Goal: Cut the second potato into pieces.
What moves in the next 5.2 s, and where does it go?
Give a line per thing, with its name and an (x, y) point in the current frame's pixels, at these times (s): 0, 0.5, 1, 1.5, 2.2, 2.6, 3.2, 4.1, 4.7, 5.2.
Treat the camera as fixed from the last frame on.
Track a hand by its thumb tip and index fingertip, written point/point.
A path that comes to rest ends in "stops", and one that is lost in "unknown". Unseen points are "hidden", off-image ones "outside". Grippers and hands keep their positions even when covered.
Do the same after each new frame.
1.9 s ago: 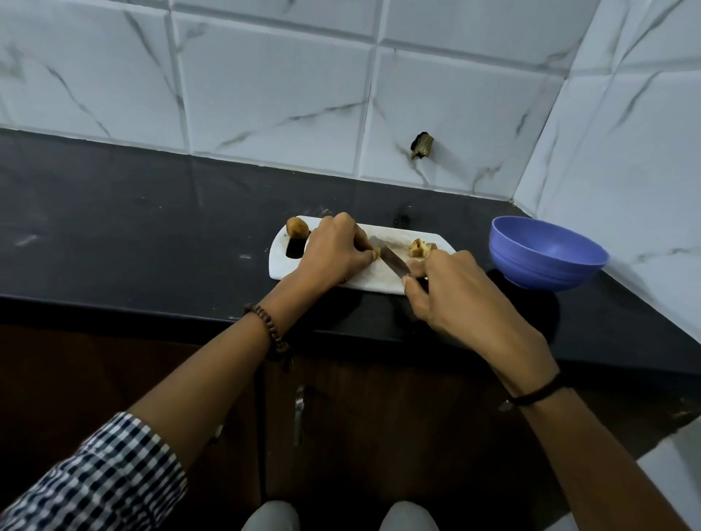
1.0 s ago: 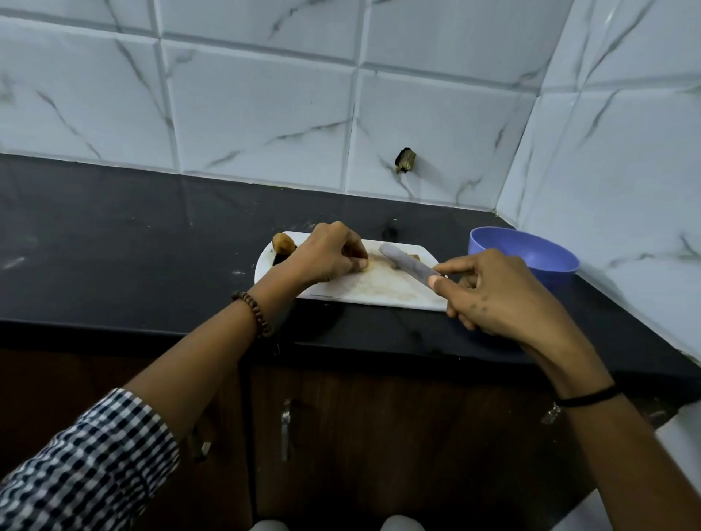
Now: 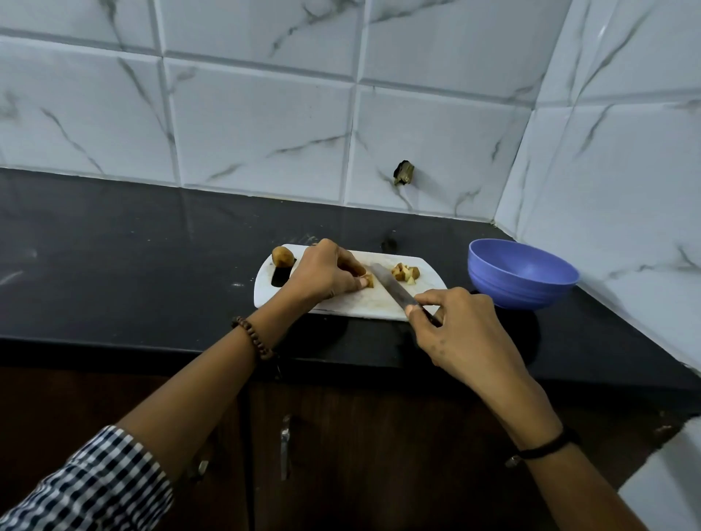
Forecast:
small kitchen knife: (401, 296) (399, 291) (382, 285) (389, 304) (385, 289) (378, 291) (400, 311) (408, 298) (416, 296) (411, 292)
cut potato piece: (368, 280) (368, 280) (369, 281) (367, 278) (367, 281) (364, 281) (365, 280) (322, 262) (329, 261) (360, 273)
left hand: (367, 280)/(366, 273) (367, 282)/(368, 274) (364, 279)/(365, 275) (364, 280)/(364, 275) (358, 280)/(362, 275) (357, 279)/(364, 276) (363, 278)/(365, 275) (288, 263)/(297, 252) (331, 260)/(327, 255) (375, 275)/(357, 272)
right hand: (407, 302)/(411, 284) (402, 298)/(406, 282) (384, 300)/(390, 300) (390, 319)/(400, 321) (389, 291)/(394, 290) (382, 306)/(387, 306) (406, 319)/(414, 316) (414, 305)/(419, 297) (425, 302)/(427, 291) (416, 298)/(420, 287)

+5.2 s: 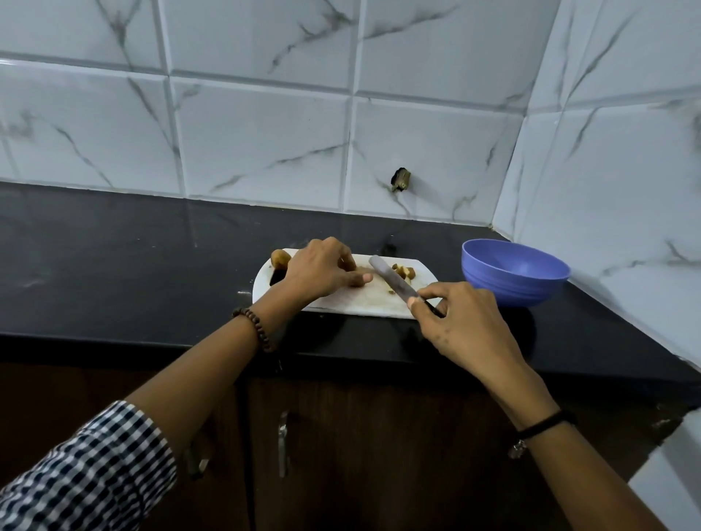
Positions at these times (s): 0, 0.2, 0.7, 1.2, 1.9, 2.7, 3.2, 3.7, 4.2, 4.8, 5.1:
small kitchen knife: (403, 289) (399, 288) (386, 280) (368, 275) (355, 267) (381, 304) (418, 308) (404, 286) (357, 299) (394, 291) (386, 286)
cut potato piece: (355, 274) (357, 276) (357, 275) (355, 278) (356, 278) (355, 278) (360, 277) (343, 274) (335, 260) (361, 278) (362, 278)
left hand: (370, 275)/(352, 273) (361, 268)/(354, 257) (357, 271)/(353, 266) (352, 266)/(354, 260) (346, 270)/(346, 273) (347, 273)/(348, 275) (360, 274)/(349, 266) (343, 272)/(344, 265) (328, 261)/(331, 252) (357, 279)/(356, 270) (360, 273)/(356, 266)
right hand: (408, 295)/(412, 285) (406, 293)/(408, 286) (392, 288)/(394, 279) (374, 280)/(382, 282) (369, 281)/(369, 276) (391, 312)/(401, 316) (424, 312)/(425, 302) (412, 294)/(414, 282) (367, 303)/(368, 307) (399, 296)/(400, 285) (393, 292)/(397, 292)

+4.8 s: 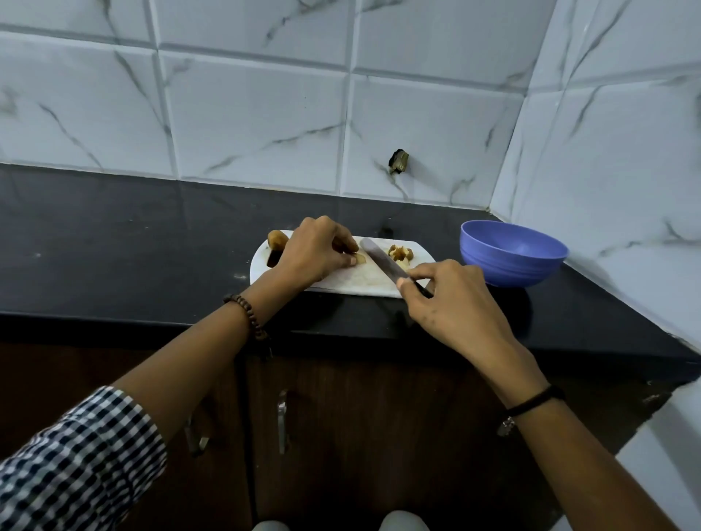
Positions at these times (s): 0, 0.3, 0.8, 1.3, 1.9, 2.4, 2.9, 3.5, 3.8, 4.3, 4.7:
small kitchen knife: (393, 270) (385, 266) (370, 260) (377, 277) (391, 274) (399, 263) (379, 261) (398, 263) (386, 262) (384, 275) (408, 276)
right hand: (399, 274)/(399, 265) (393, 271)/(396, 271) (377, 265)/(384, 271) (383, 284)/(397, 291) (396, 279)/(401, 277) (403, 269)/(406, 268) (386, 269)/(395, 271) (404, 268)/(408, 270) (393, 269)/(395, 267) (389, 280)/(402, 290) (420, 279)/(421, 280)

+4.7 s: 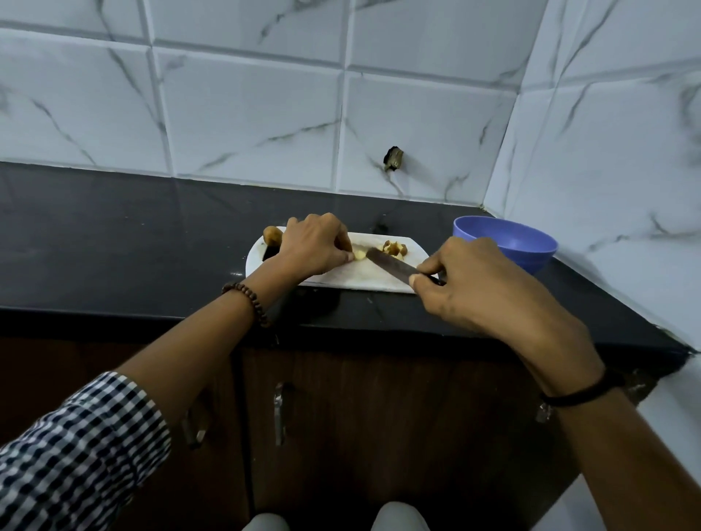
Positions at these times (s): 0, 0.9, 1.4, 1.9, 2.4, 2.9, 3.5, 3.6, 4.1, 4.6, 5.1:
small kitchen knife: (401, 269) (390, 262) (365, 261) (378, 275) (367, 258) (363, 271) (372, 264) (361, 270) (383, 262) (359, 260) (352, 269)
cut potato piece: (358, 254) (341, 256) (347, 258) (348, 258) (345, 256) (344, 256) (317, 257) (317, 257) (331, 259) (342, 258) (341, 258)
left hand: (352, 248)/(349, 245) (339, 253)/(347, 246) (345, 253)/(344, 248) (350, 253)/(347, 246) (345, 251)/(343, 247) (342, 252)/(340, 247) (317, 241)/(327, 236) (307, 234)/(318, 229) (338, 260)/(332, 250) (345, 257)/(342, 251) (340, 256)/(339, 250)
right hand: (413, 272)/(414, 274) (398, 269)/(400, 265) (374, 265)/(378, 262) (385, 278)/(393, 280) (376, 264)/(383, 261) (371, 276)/(379, 286) (384, 269)/(387, 266) (371, 274)/(375, 272) (390, 267)/(394, 262) (368, 266)/(368, 269) (357, 275)/(368, 288)

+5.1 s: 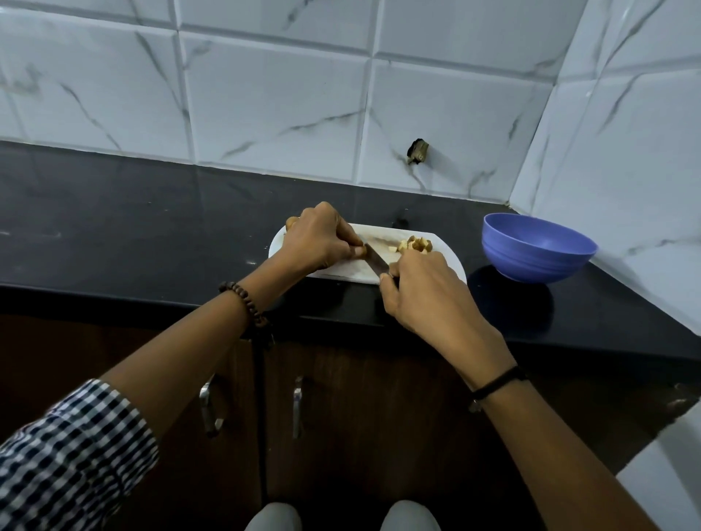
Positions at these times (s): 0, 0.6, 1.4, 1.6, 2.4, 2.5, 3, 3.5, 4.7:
small kitchen knife: (378, 264) (421, 261) (414, 260) (407, 260) (413, 266) (410, 266) (419, 279) (413, 270) (427, 262)
cut potato piece: (365, 252) (366, 253) (390, 257) (389, 257) (389, 258) (389, 258) (385, 257) (360, 243) (377, 256)
left hand: (364, 250)/(363, 244) (354, 248)/(361, 244) (387, 251)/(386, 245) (386, 250)/(386, 247) (387, 248)/(385, 245) (387, 247)/(386, 244) (386, 247)/(380, 245) (370, 251)/(358, 239) (377, 256)/(383, 254)
right hand: (383, 271)/(394, 285) (433, 264)/(430, 266) (421, 266)/(422, 268) (412, 268)/(416, 271) (421, 276)/(425, 279) (415, 275)/(419, 282) (426, 288)/(436, 294) (423, 280)/(422, 275) (436, 269)/(438, 254)

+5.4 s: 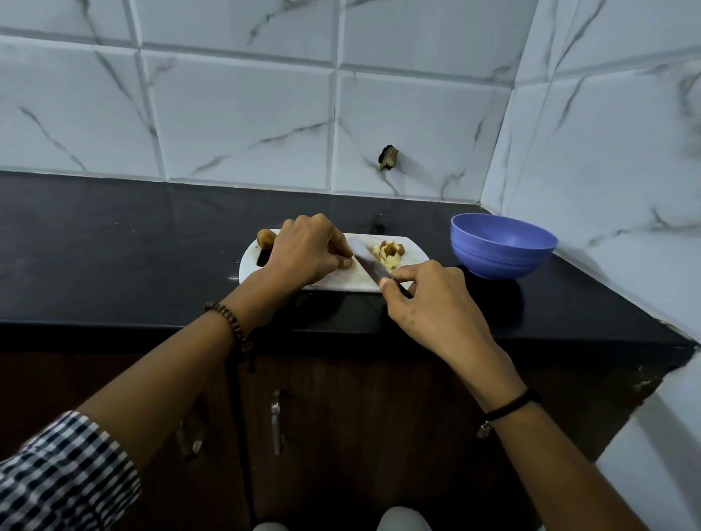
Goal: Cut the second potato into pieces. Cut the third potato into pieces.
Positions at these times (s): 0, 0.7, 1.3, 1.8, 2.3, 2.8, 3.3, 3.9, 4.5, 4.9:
small kitchen knife: (376, 269) (377, 282) (387, 264) (363, 267) (355, 264) (384, 281) (354, 277) (347, 268) (389, 270) (395, 263)
cut potato piece: (350, 261) (348, 261) (346, 261) (344, 260) (344, 260) (343, 259) (333, 250) hidden hidden hidden
small whole brown potato: (265, 238) (265, 238) (265, 238) (265, 238) (265, 238) (265, 238) hidden hidden (270, 239) (304, 236)
left hand: (350, 255)/(350, 248) (349, 254)/(348, 250) (342, 255)/(344, 249) (340, 253)/(339, 252) (340, 247)/(339, 248) (336, 248)/(335, 250) (295, 242)/(301, 235) (265, 236)/(280, 229) (279, 240)/(267, 231) (308, 247)/(310, 225)
right hand: (382, 274)/(384, 270) (382, 290)/(393, 297) (395, 272)/(393, 265) (369, 273)/(376, 278) (363, 276)/(371, 281) (399, 285)/(400, 296) (363, 284)/(369, 283) (357, 272)/(363, 274) (396, 273)/(403, 269) (402, 268)/(406, 260)

